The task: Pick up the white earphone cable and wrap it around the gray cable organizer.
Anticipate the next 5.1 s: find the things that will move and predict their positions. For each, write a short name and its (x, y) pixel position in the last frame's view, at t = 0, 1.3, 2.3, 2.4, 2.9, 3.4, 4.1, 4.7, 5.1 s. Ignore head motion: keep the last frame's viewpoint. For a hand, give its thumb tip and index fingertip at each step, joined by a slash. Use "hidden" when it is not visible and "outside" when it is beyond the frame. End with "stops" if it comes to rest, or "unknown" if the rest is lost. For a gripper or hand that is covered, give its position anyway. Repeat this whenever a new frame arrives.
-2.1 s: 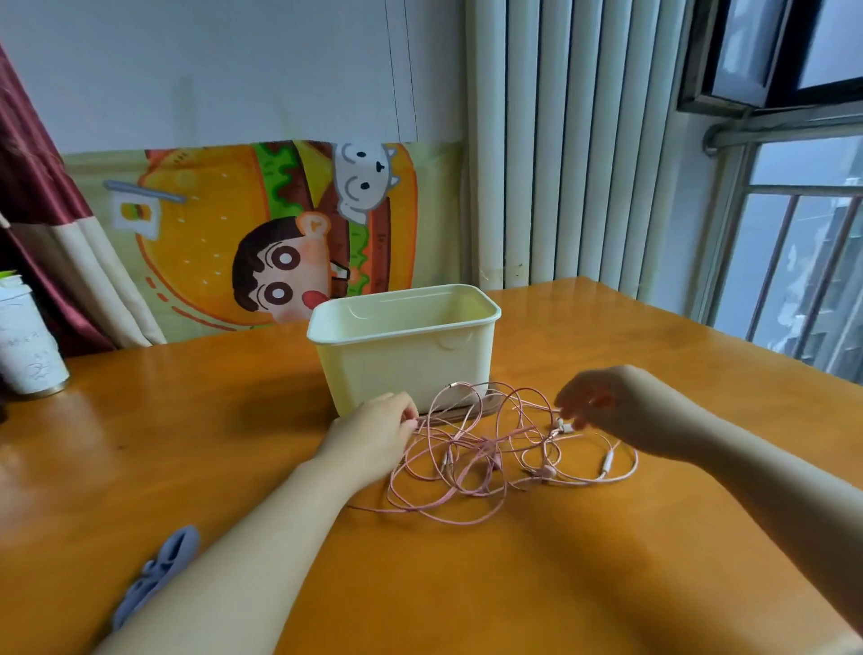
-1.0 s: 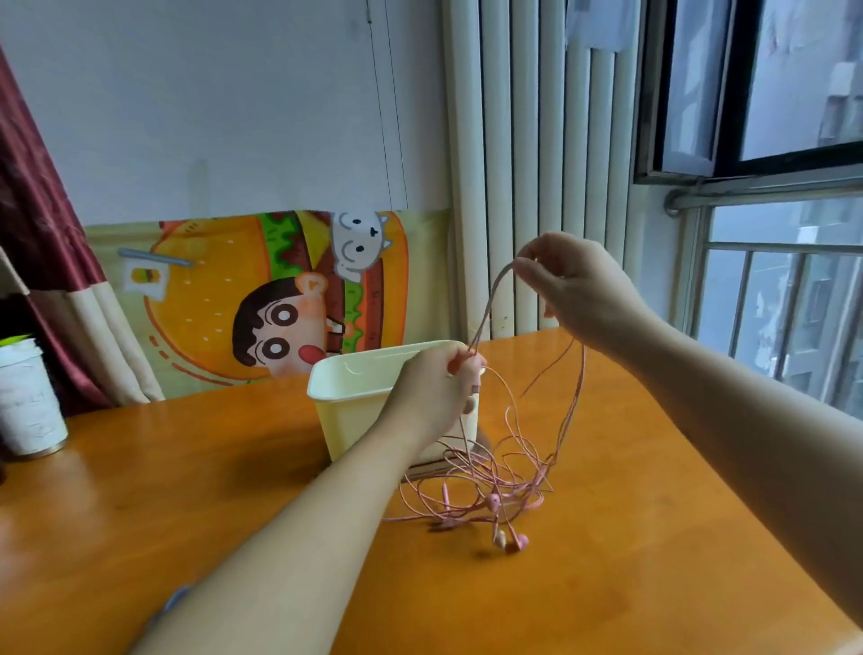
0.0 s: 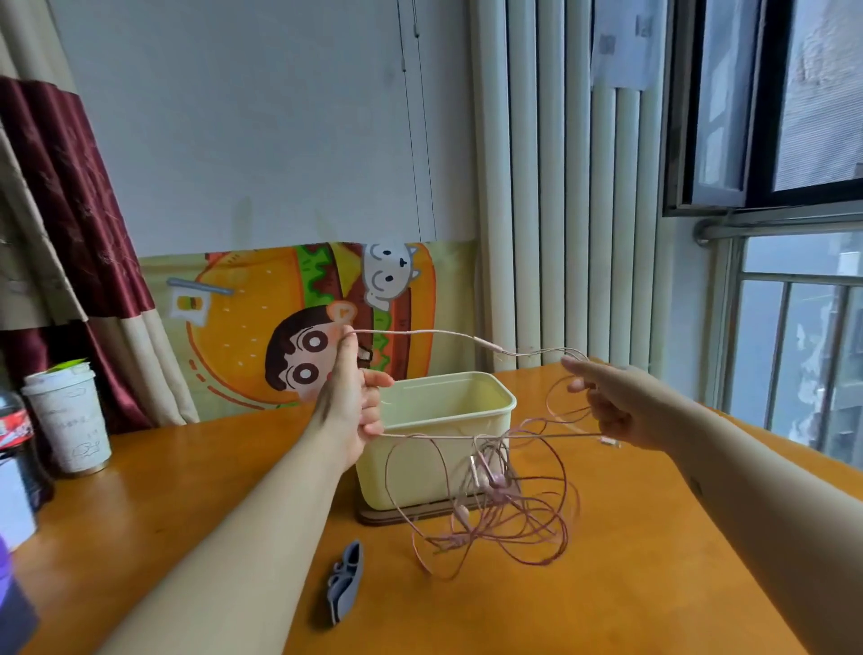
white earphone cable: (485, 392) (532, 410) (522, 411) (526, 416) (550, 428) (460, 328) (455, 368) (460, 347) (476, 371)
pink earphone cable: (496, 511) (471, 566) (444, 577) (446, 578) (454, 568) (454, 568) (470, 572) (529, 502) (557, 483)
left hand: (351, 326)/(391, 381) (428, 414)/(434, 429) (405, 449)/(419, 475) (403, 439)/(418, 468) (520, 428)/(510, 393) (435, 314)/(462, 343) (448, 277)/(474, 312) (408, 281)/(424, 303) (414, 312)/(438, 340)
right hand: (559, 359)/(563, 393) (685, 276)/(647, 276) (606, 293)/(574, 290) (631, 284)/(596, 283) (547, 253)/(515, 257) (611, 241)/(578, 236) (447, 445)/(439, 434) (536, 379)/(526, 382) (542, 382)/(544, 401)

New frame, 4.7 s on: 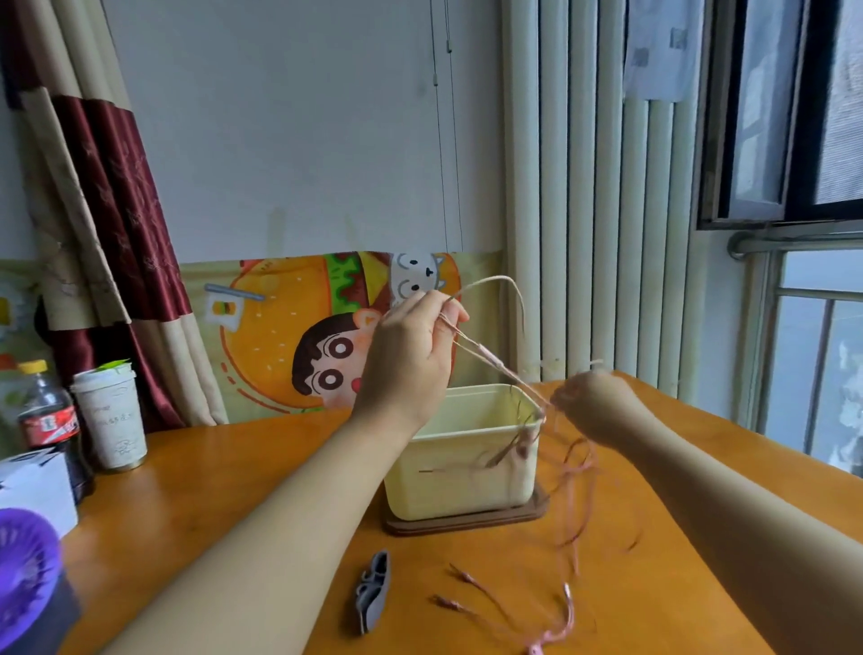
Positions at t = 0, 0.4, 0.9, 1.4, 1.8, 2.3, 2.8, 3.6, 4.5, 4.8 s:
white earphone cable: (495, 361) (510, 385) (472, 392) (423, 378) (368, 465) (422, 579) (416, 608) (361, 534) (385, 496) (340, 514)
pink earphone cable: (560, 520) (589, 502) (547, 536) stops
left hand: (449, 295)/(462, 317) (452, 325)/(475, 354) (433, 298)/(466, 319) (344, 297)/(380, 320) (314, 437)/(335, 432) (305, 498)/(320, 497) (433, 488)/(444, 466) (257, 441)/(267, 454) (329, 427)/(347, 446) (247, 405)/(276, 400)
right hand: (570, 395)/(558, 397) (575, 398)/(576, 418) (486, 445)/(482, 466) (492, 361)/(466, 370) (440, 418)/(434, 426) (407, 425)/(392, 431) (379, 375)/(365, 422) (496, 394)/(490, 411) (483, 333)/(463, 318) (462, 407)/(454, 408)

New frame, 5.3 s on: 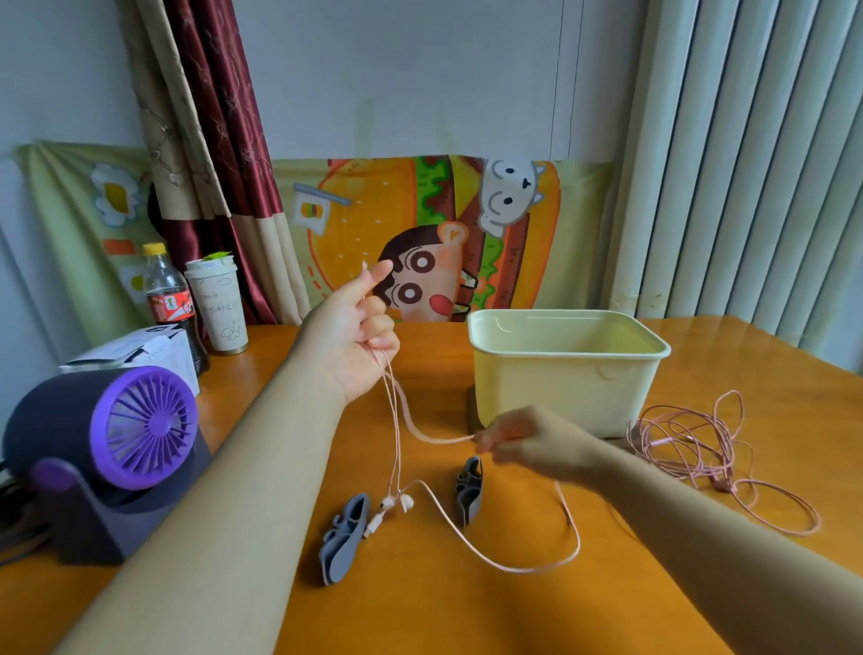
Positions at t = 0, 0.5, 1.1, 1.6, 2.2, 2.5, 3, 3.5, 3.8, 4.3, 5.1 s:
white earphone cable: (431, 446) (443, 467) (501, 487) (499, 476) (528, 443) (529, 437) (529, 436) (535, 454) (544, 446) stops
dark gray cable organizer: (469, 489) (494, 443) (536, 377) (526, 390) (505, 364) (512, 406) (528, 369) (506, 367) (503, 414) (473, 397) (436, 396)
left hand: (374, 266)/(394, 264) (413, 232)/(444, 234) (559, 314)/(564, 350) (552, 340)/(554, 370) (496, 324)/(518, 346) (537, 364)/(532, 391) (518, 328)/(535, 357) (495, 326)/(521, 355) (512, 372)/(516, 393) (458, 342)/(466, 381) (434, 362)/(448, 372)
right hand: (488, 457)/(465, 457) (486, 458)/(491, 445) (508, 366)/(530, 415) (525, 313)/(489, 333) (620, 267)/(599, 289) (693, 250)/(663, 266) (569, 318)/(562, 347) (534, 368)/(533, 376) (600, 305)/(581, 329) (558, 341)/(564, 350) (552, 298)/(547, 320)

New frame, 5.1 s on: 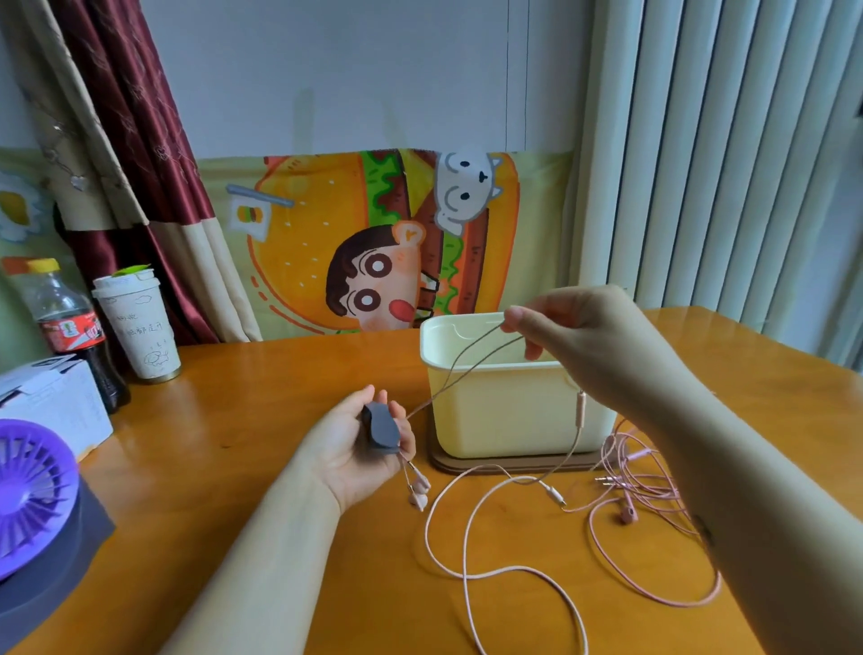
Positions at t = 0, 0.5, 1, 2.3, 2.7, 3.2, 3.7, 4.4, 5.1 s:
white earphone cable: (506, 481) (466, 489) (416, 502) (440, 459) (448, 464) (483, 465) (492, 489) (485, 512) (519, 509)
dark gray cable organizer: (380, 425) (382, 417) (379, 394) (424, 369) (451, 379) (419, 358) (426, 345) (425, 350) (470, 350)
left hand: (378, 382)/(396, 394) (367, 394)/(389, 381) (363, 371)/(368, 344) (402, 346)/(434, 314) (433, 352)/(464, 318) (404, 329)/(434, 297) (407, 330)/(421, 304) (408, 339)/(429, 336) (465, 354)/(489, 348)
right hand: (505, 301)/(501, 329) (450, 262)/(464, 297) (346, 313)/(365, 335) (416, 256)/(421, 265) (451, 234)/(454, 252) (559, 245)/(562, 264) (528, 264)/(532, 257) (422, 378)/(417, 378) (481, 357)/(488, 380)

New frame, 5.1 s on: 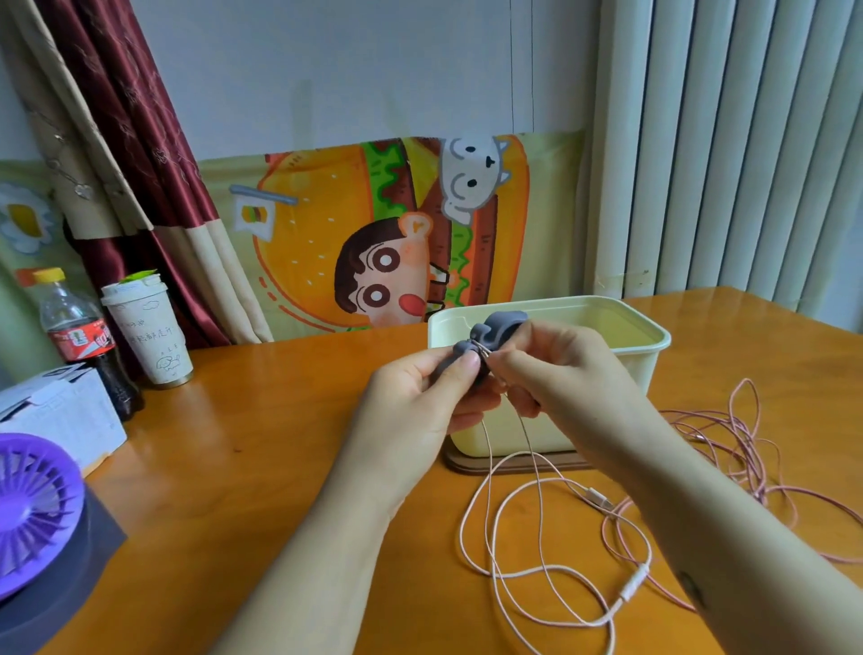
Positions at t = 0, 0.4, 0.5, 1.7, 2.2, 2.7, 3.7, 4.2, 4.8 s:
white earphone cable: (537, 520) (538, 516) (539, 516) (539, 528) (539, 524) (532, 522) (511, 531) (507, 529) (507, 524)
dark gray cable organizer: (477, 347) (479, 347) (481, 354) (487, 374) (489, 383) (480, 369) (446, 350) (444, 343) (429, 329)
left hand: (473, 351)/(498, 344) (471, 346)/(498, 325) (465, 347)/(488, 321) (474, 373)/(497, 358) (483, 383)/(525, 353) (482, 370)/(506, 345) (438, 356)/(455, 324) (442, 342)/(451, 318) (424, 328)/(433, 308)
right hand: (490, 355)/(498, 379) (499, 365)/(505, 384) (497, 371)/(505, 391) (485, 398)/(460, 391) unknown

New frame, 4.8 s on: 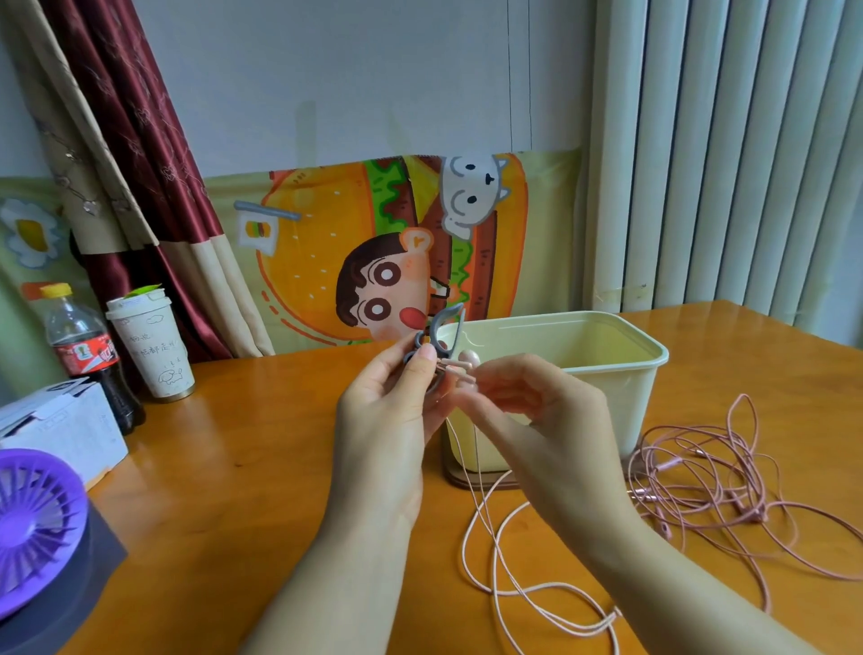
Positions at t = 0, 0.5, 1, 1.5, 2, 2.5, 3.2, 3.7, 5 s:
white earphone cable: (510, 540) (511, 536) (512, 536) (513, 535) (512, 535) (518, 531) (539, 534) (523, 534) (532, 558)
dark gray cable organizer: (431, 346) (442, 347) (441, 349) (445, 350) (438, 347) (439, 344) (486, 362) (444, 343) (427, 354)
left hand: (427, 345)/(435, 325) (458, 348)/(457, 322) (457, 344)/(453, 323) (462, 351)/(454, 322) (443, 348)/(443, 322) (455, 350)/(452, 321) (484, 381)/(491, 330) (451, 348)/(458, 331) (423, 348)/(431, 345)
right hand: (450, 391)/(460, 379) (453, 390)/(469, 354) (478, 365)/(458, 366) (483, 363)/(457, 371) (453, 387)/(462, 362) (490, 356)/(491, 332) (499, 377)/(487, 405) (470, 381)/(495, 333) (444, 417)/(445, 437)

